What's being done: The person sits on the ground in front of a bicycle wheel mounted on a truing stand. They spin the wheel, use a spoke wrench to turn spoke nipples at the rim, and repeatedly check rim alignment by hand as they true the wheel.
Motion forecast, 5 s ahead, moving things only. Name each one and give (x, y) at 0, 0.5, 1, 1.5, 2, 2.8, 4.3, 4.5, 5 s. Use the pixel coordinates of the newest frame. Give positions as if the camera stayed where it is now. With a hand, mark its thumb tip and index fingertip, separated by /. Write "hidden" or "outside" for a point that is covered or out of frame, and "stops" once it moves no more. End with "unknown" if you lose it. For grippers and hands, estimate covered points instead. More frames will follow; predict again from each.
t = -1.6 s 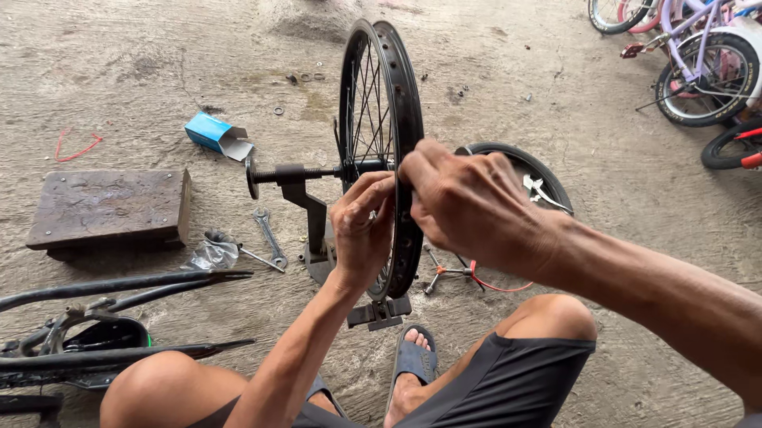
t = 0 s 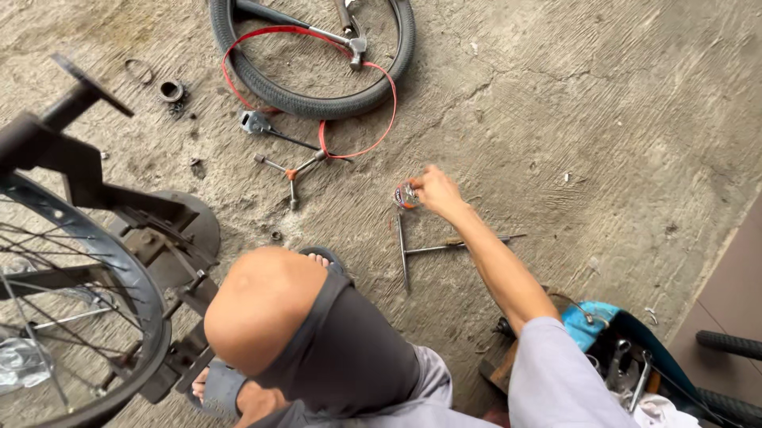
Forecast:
small metal spoke nipple: hidden hidden (397, 172) outside hidden hidden hidden hidden hidden
right hand: (403, 183)/(393, 174) (384, 187)/(370, 178) (388, 152)/(388, 153) outside unknown

